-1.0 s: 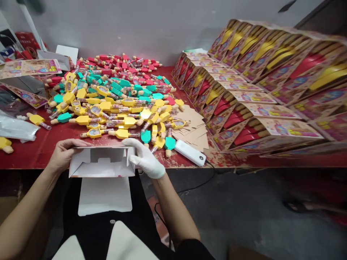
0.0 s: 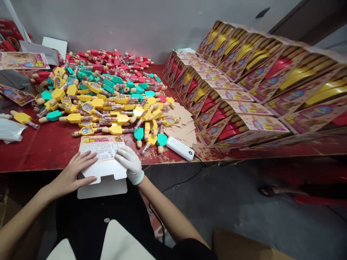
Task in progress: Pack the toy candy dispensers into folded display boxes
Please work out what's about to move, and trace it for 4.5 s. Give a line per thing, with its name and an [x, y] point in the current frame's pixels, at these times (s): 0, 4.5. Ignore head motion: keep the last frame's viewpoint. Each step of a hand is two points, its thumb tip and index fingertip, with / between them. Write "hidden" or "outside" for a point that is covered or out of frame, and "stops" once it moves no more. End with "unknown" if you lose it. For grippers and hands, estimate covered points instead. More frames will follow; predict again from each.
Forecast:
white printed display box: [102, 162] [69, 115]
left hand: [95, 179]/[99, 158] [108, 145]/[107, 129]
right hand: [121, 161]/[114, 157] [196, 109]/[213, 100]

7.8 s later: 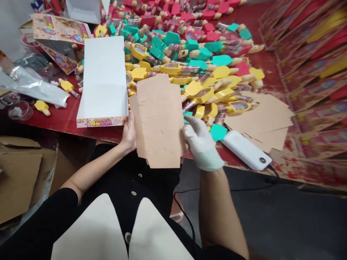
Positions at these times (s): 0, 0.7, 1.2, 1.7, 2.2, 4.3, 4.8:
white printed display box: [104, 83] [104, 83] [104, 83] [104, 83] [104, 83] [104, 83] [92, 75]
brown cardboard insert: [159, 121] [160, 124] [161, 130] [158, 130] [164, 127] [93, 71] [107, 94]
brown cardboard insert: [136, 119] [140, 126] [183, 110] [178, 108] [145, 132] [172, 122] [172, 122]

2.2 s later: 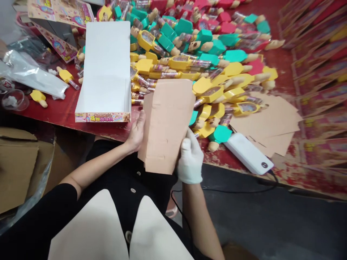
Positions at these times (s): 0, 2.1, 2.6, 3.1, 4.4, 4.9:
white printed display box: [106, 74] [106, 74] [95, 65] [92, 69] [74, 65] [41, 40]
brown cardboard insert: [168, 126] [94, 58] [108, 87] [105, 122] [85, 118] [78, 110]
brown cardboard insert: [147, 130] [176, 121] stops
left hand: [142, 111]/[155, 111] [71, 85]/[61, 48] [97, 124]/[75, 106] [91, 131]/[69, 120] [63, 109]/[64, 110] [65, 128]/[42, 116]

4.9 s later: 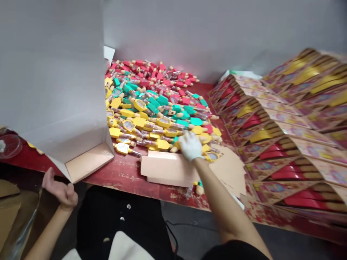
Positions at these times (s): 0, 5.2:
brown cardboard insert: [168, 169] [182, 184]
left hand: [73, 184]/[51, 173] [94, 245]/[91, 219]
right hand: [183, 136]/[187, 130] [151, 183]/[148, 170]

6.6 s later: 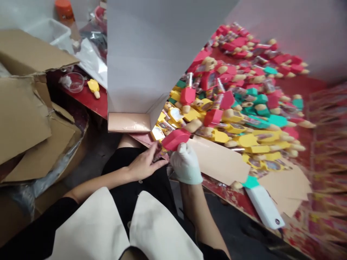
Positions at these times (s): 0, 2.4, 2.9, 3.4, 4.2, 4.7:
white printed display box: [140, 72] [151, 79] [138, 60] [166, 41] [151, 78] [148, 65]
red toy candy dispenser: [177, 139] [123, 104] [114, 104] [138, 90] [124, 107] [118, 97]
red toy candy dispenser: hidden [213, 127] [213, 127] [256, 115] [158, 111] [117, 109]
left hand: [162, 158]/[160, 144] [126, 95]/[124, 99] [112, 101]/[111, 92] [149, 117]/[146, 96] [126, 106]/[132, 103] [123, 115]/[111, 93]
right hand: [182, 142]/[172, 138] [145, 129]/[140, 121] [124, 113]/[122, 106] [223, 118]/[223, 114] [130, 128]/[131, 124] [127, 119]/[123, 105]

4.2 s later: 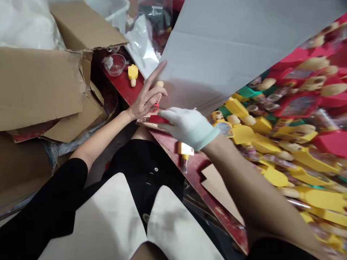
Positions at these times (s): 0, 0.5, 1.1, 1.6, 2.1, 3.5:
white printed display box: [206, 69] [210, 50] [212, 50] [212, 57] [222, 51] [222, 57]
red toy candy dispenser: [157, 97] [155, 85] [158, 90] [161, 86] [162, 85] [166, 85]
red toy candy dispenser: [197, 112] [148, 98] [153, 106] [153, 100] [154, 99] [158, 99]
yellow toy candy dispenser: [223, 130] [223, 130] [225, 123] [312, 123] hidden [180, 90]
left hand: [160, 97]/[168, 96] [153, 106]/[148, 79] [174, 77]/[166, 53] [163, 98]/[164, 69] [165, 97]/[162, 66] [172, 97]/[166, 67]
right hand: [156, 123]/[158, 119] [156, 112]/[157, 95] [218, 130]/[228, 116] [269, 123]/[265, 125] unknown

